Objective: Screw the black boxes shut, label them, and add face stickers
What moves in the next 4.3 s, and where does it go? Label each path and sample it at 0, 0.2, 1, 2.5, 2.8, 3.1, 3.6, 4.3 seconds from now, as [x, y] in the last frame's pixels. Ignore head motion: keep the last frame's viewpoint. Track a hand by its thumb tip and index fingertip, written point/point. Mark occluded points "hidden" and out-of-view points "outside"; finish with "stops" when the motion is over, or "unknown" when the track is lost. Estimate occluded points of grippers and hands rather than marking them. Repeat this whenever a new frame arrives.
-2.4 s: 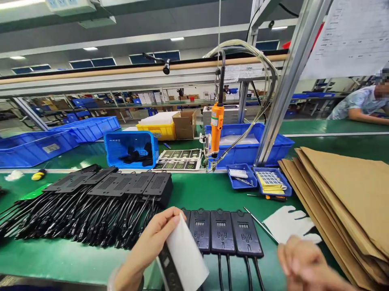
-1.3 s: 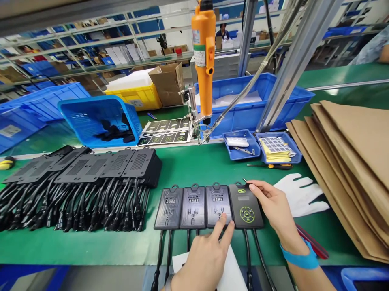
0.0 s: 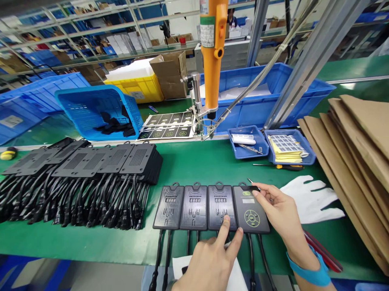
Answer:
sticker sheet with white backing: [216, 275] [216, 274] [216, 273] outside [198, 285] stops
black and green face sticker: [250, 209] [251, 209] [250, 209] [245, 218] stops
black and green face sticker: hidden hidden hidden outside [221, 210] stops
left hand: [221, 253]/[240, 230] [221, 252]/[240, 229] [222, 251]/[240, 228] [178, 239]/[194, 242] [180, 248]/[206, 224] [181, 249]/[207, 226] [186, 248]/[210, 230] [187, 248]/[210, 229]
right hand: [254, 191]/[251, 185] [254, 191]/[251, 186] [253, 192]/[250, 186] [246, 276]/[240, 266] [226, 185]/[229, 185] [224, 186]/[227, 186] stops

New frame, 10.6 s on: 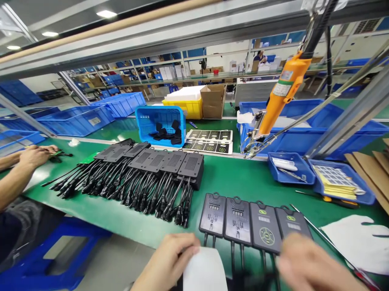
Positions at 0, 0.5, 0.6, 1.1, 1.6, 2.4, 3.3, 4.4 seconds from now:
sticker sheet with white backing: [204, 272] [224, 279] [224, 282] [225, 289] [228, 290] outside [238, 272] [211, 144]
black and green face sticker: [255, 282] [238, 221] stops
left hand: [199, 243]/[200, 259] [215, 259]/[221, 234] [216, 259]/[221, 235] [219, 257]/[223, 236] [217, 258]/[226, 237] [218, 261]/[227, 238] [214, 249]/[212, 224] [193, 131]/[191, 127]
right hand: [271, 227]/[267, 235] [243, 198]/[244, 201] [243, 199]/[244, 202] [244, 198]/[245, 201] [243, 199]/[245, 201] [243, 201]/[244, 202] [235, 248]/[228, 217] [315, 233]/[322, 225]

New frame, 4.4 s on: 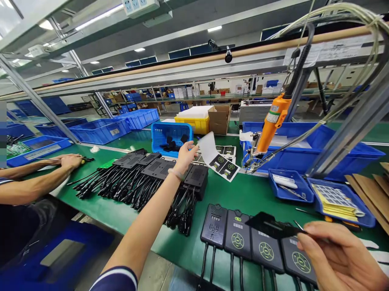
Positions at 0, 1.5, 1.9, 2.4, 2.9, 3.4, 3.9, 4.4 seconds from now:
black and green face sticker: [272, 226] [212, 221] [214, 224] stops
white glove: [377, 257] [377, 257] [377, 257] [377, 257] [377, 257] [350, 258] [297, 259] [243, 238]
left hand: [200, 145]/[199, 142] [201, 248]/[205, 238] [199, 245]/[205, 237] stops
right hand: [301, 238]/[308, 231] [219, 202]/[225, 209] [221, 206]/[226, 209] [221, 207]/[225, 211] [223, 210]/[224, 210] [334, 239]/[340, 239] [300, 259]/[295, 240] [237, 254]/[241, 220]

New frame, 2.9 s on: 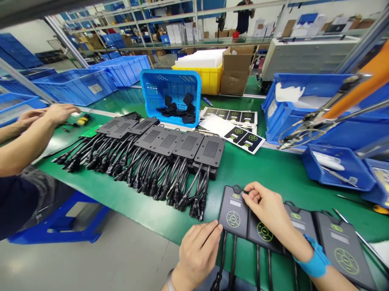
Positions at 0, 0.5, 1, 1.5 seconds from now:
white glove: [381, 255] outside [321, 245] [260, 218]
right hand: [243, 194]/[244, 193] outside [350, 263]/[338, 235] [258, 241]/[265, 206]

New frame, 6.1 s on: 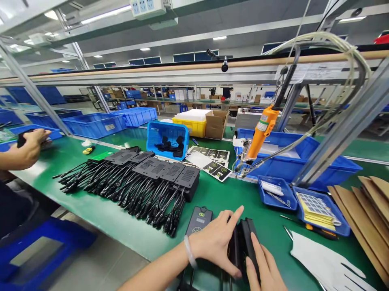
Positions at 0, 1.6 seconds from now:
black controller box with cables: [250, 242] [249, 271]
black controller box with cables: [241, 245] [251, 261]
black controller box with cables: [232, 247] [253, 252]
black controller box with cables: [199, 224] [260, 247]
left hand: [239, 284]/[243, 207] [240, 266]/[254, 236]
right hand: [249, 256]/[249, 233] [332, 278]/[302, 239]

